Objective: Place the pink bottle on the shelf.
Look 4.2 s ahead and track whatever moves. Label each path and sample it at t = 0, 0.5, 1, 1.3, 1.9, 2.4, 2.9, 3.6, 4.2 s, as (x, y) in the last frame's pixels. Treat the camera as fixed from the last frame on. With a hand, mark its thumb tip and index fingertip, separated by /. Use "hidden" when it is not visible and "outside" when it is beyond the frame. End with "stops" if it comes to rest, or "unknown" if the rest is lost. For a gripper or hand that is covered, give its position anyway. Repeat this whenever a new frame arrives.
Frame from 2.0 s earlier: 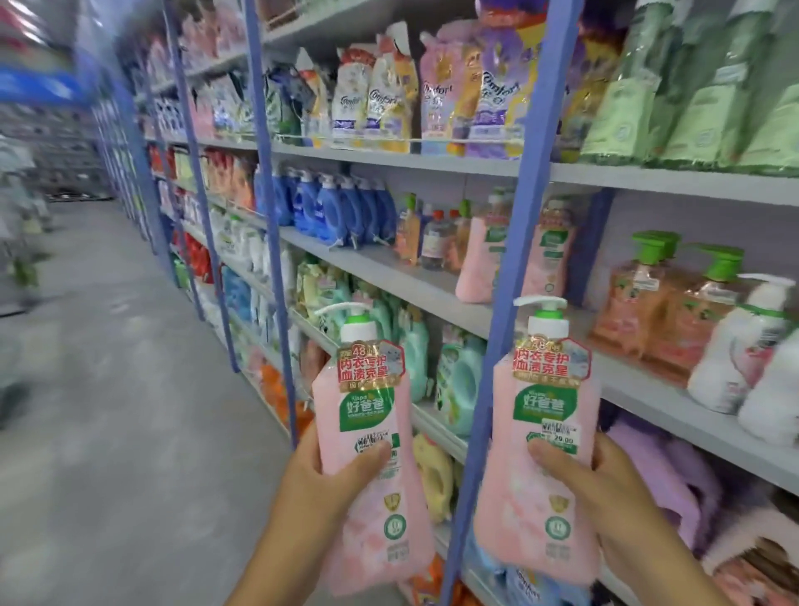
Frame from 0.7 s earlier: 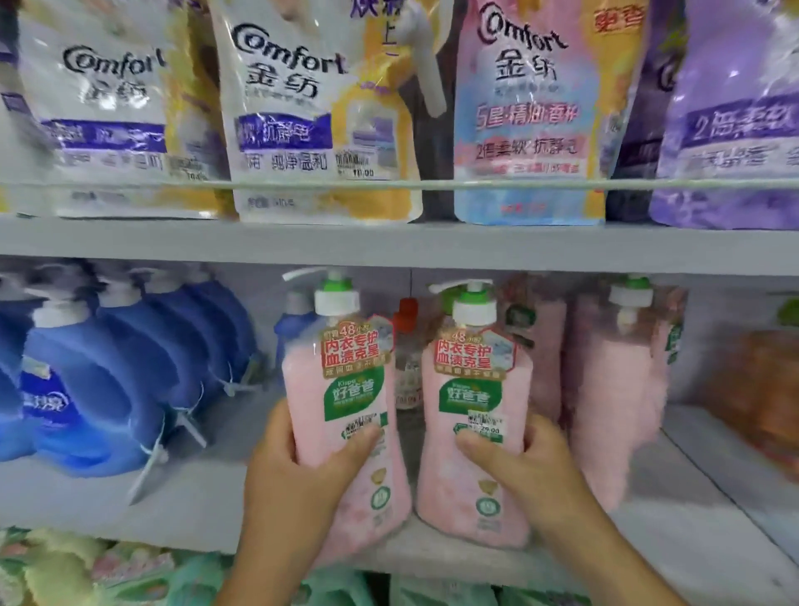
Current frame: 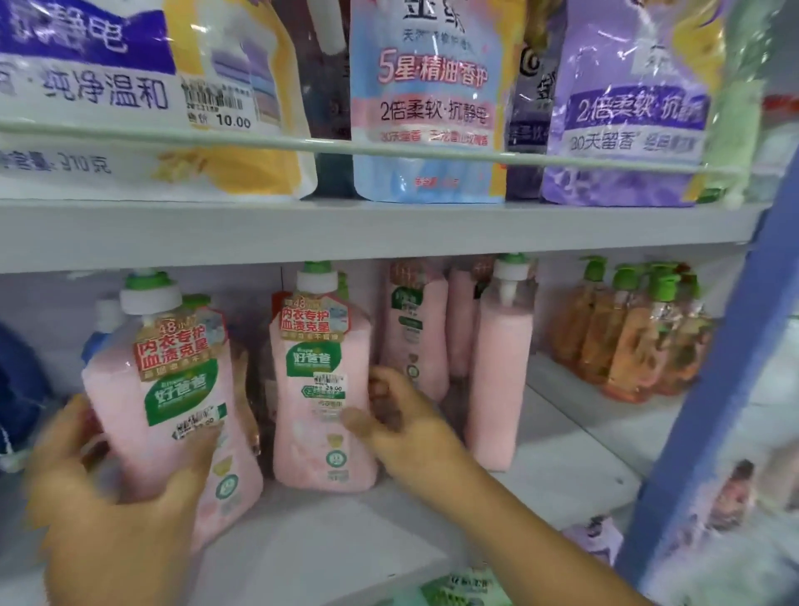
pink pump bottle: (214, 450) (202, 433) stops
pink pump bottle: (499, 372) (495, 369) (577, 358) (581, 352) (578, 353) (578, 350) (576, 349) (545, 348) (545, 347)
pink pump bottle: (415, 327) (427, 324) (416, 330) (414, 324) (436, 318) (436, 318) (436, 318) (436, 318) (414, 322)
pink pump bottle: hidden (551, 323) (551, 323) (551, 323) (528, 324) (518, 328) stops
pink pump bottle: (462, 319) (462, 319) (462, 319) (462, 319) (462, 319) (470, 287) (466, 296) (481, 317) (481, 317)
right hand: (344, 417)/(353, 385) (480, 401)/(510, 330) (533, 385)/(612, 340) (540, 373)/(621, 337) (538, 378)/(616, 340) (536, 377)/(612, 339) (534, 375)/(611, 335) (526, 368)/(573, 330) (527, 376)/(561, 341)

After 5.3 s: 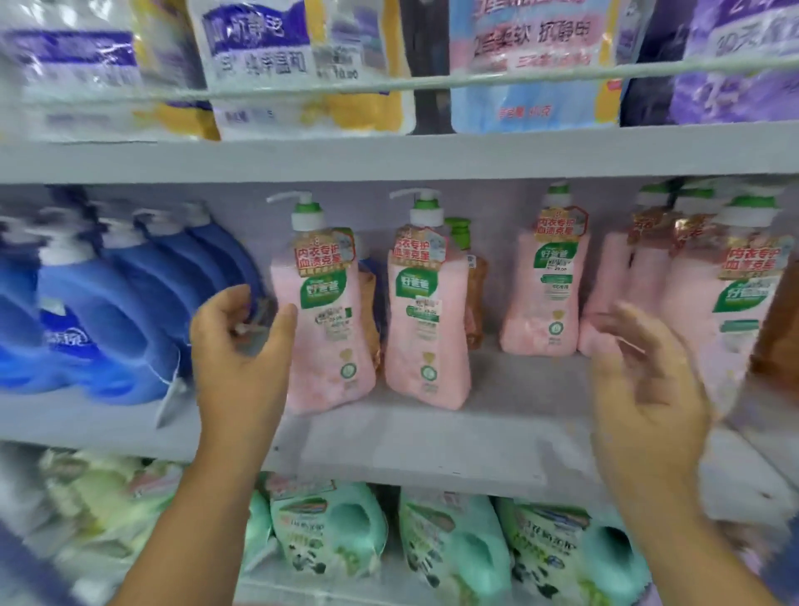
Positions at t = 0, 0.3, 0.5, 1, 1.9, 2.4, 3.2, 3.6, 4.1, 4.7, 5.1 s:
pink pump bottle: (325, 319) (327, 322) (331, 324) (460, 349) (623, 361) (602, 340) (573, 324) (567, 315) (567, 318) (558, 320) (560, 317)
pink pump bottle: (427, 312) (422, 314) (445, 319) (545, 315) (550, 306) (547, 288) (538, 271) stops
pink pump bottle: (722, 319) (722, 319) (722, 319) (722, 319) (722, 319) (722, 319) (696, 326) (680, 324) (687, 325) (673, 325) (670, 326)
left hand: (287, 308)/(256, 292) (317, 341)/(292, 303) (324, 348)/(292, 305) (444, 387)/(428, 328) (562, 352)/(530, 320) (550, 344)/(538, 320) (582, 378)/(554, 325) (567, 366)/(550, 323) (527, 287)/(513, 296) (508, 263)/(546, 288) (534, 270)/(558, 289)
right hand: (597, 340)/(617, 308) (408, 331)/(443, 288) (445, 342)/(460, 302) (543, 331)/(548, 296) (567, 427)/(687, 345) (549, 396)/(661, 340) (648, 369)/(755, 324) (620, 384)/(717, 345) (759, 324)/(733, 326) (774, 304)/(680, 330) (770, 304)/(678, 333)

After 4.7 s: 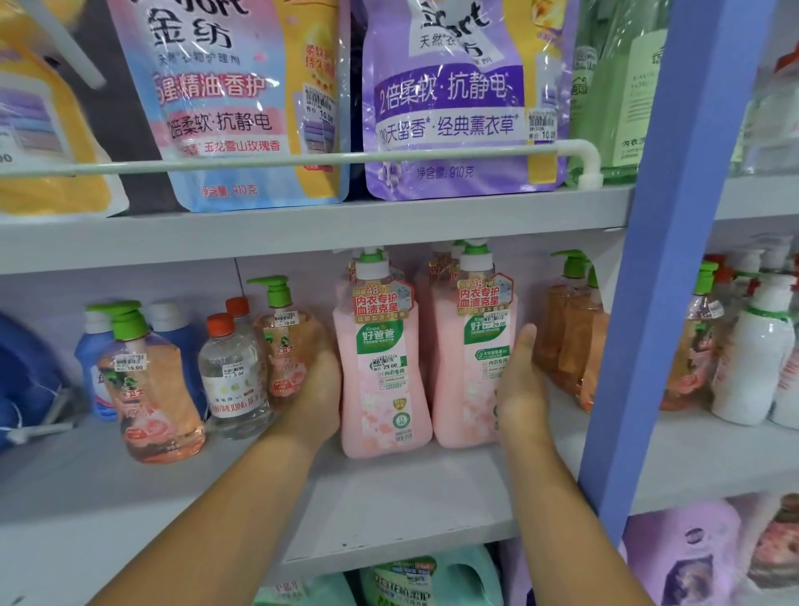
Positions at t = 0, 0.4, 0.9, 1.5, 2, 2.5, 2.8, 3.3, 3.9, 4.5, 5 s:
orange soap bottle with green pump: (150, 394) (150, 394) (150, 394) (150, 394) (150, 394) (150, 394) (148, 396) (116, 421) (102, 435) (285, 577) outside
orange soap bottle with green pump: (290, 350) (290, 350) (290, 350) (290, 350) (290, 350) (290, 350) (292, 352) (325, 349) (304, 407) (569, 552) outside
left hand: (325, 316)/(371, 335) (347, 321)/(378, 335) (357, 378)/(351, 375) (372, 436)/(348, 377) (384, 441)/(350, 374) (252, 444)/(245, 418) (157, 387)/(109, 371) (146, 422)/(86, 376) (113, 471)/(113, 427) outside/(326, 529) outside/(770, 451)
right hand: (535, 328)/(479, 359) (532, 328)/(478, 362) (470, 382)/(496, 363) (445, 419)/(484, 359) (446, 410)/(489, 357) (421, 422)/(456, 382) (240, 351)/(243, 340) (257, 335)/(283, 337) (185, 433)/(243, 387) outside/(526, 543) outside

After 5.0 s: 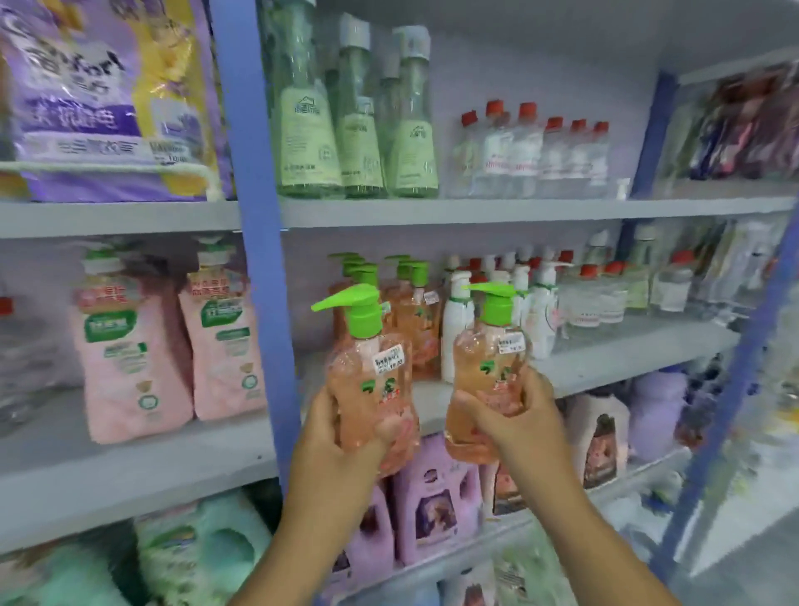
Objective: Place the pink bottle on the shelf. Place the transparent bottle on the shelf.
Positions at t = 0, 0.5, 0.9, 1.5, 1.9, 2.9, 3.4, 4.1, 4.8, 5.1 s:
orange soap bottle with green pump: (372, 394) (338, 353) (335, 347) (358, 351) stops
orange soap bottle with green pump: (486, 385) (426, 351) (417, 340) hidden hidden hidden hidden hidden hidden hidden
transparent bottle with red cap: (16, 335) (16, 335) (16, 335) (16, 335) (16, 335) outside (33, 367) outside stops
left hand: (402, 423)/(370, 388) (361, 368)/(317, 350) (354, 384)/(299, 358) outside outside outside outside outside outside outside
right hand: (455, 398)/(483, 373) (409, 361)/(449, 337) (416, 390)/(447, 361) (182, 423)/(221, 367) outside outside/(4, 333) outside/(45, 347) outside outside outside

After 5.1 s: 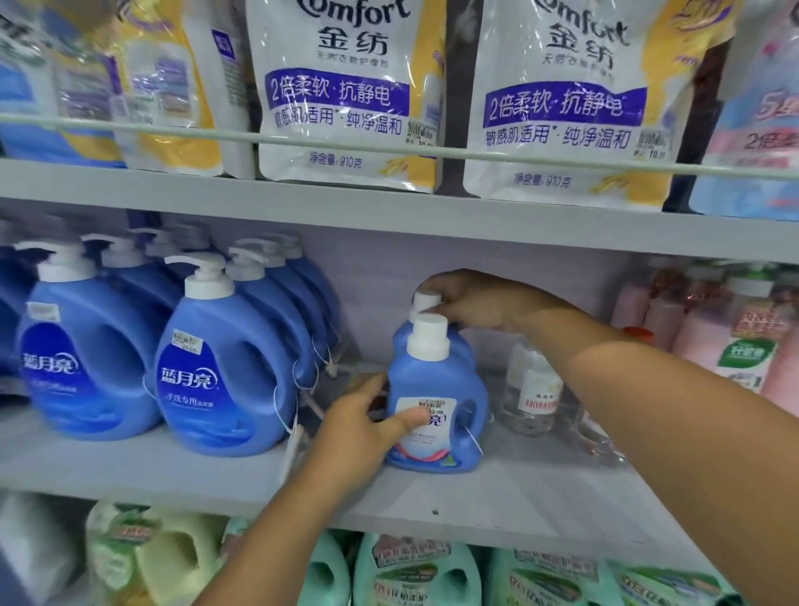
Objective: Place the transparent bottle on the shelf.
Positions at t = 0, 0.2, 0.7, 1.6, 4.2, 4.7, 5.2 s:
transparent bottle with red cap: (533, 385) (533, 385) (533, 385) (555, 383) outside outside outside
transparent bottle with red cap: (599, 425) (599, 425) (599, 425) (649, 412) outside outside outside
small blue detergent bottle: (422, 331) (413, 335) (415, 333) (451, 356) stops
left hand: (422, 412)/(413, 382) (432, 408)/(411, 380) (430, 403)/(404, 373) (595, 383)/(539, 345) unknown
right hand: (423, 324)/(420, 316) (429, 323)/(421, 317) (433, 322)/(431, 320) (613, 413)/(638, 377) outside outside outside

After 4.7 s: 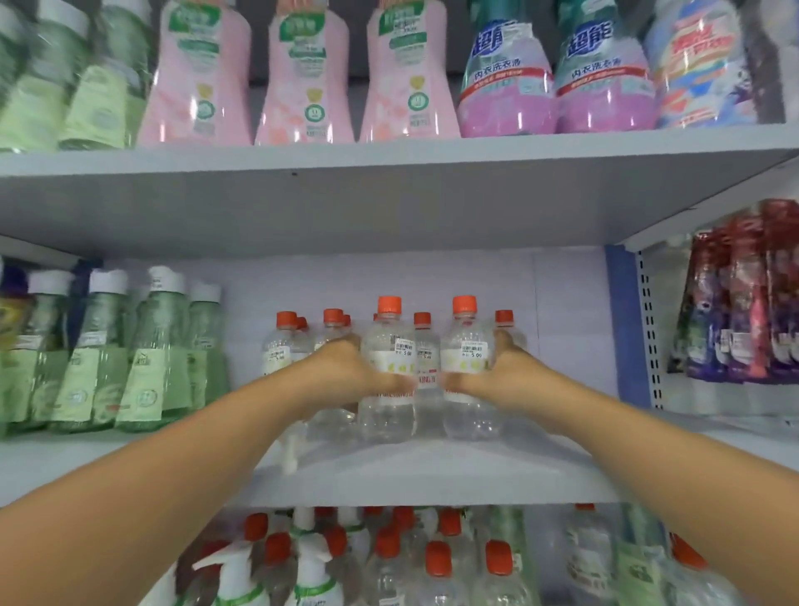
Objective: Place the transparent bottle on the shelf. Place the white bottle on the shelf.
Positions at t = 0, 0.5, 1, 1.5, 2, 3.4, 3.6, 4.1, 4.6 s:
transparent bottle with red cap: (469, 369) (432, 367) (426, 367) (426, 365) stops
left hand: (430, 388)/(387, 358) (394, 351)/(385, 299) (388, 350)/(383, 316) (335, 276)/(323, 263) (296, 344)/(283, 334) outside outside outside outside
right hand: (435, 379)/(477, 341) (420, 347)/(440, 331) (403, 338)/(424, 330) (409, 332)/(423, 330) (405, 339)/(420, 338) (321, 571)/(314, 551) outside outside outside

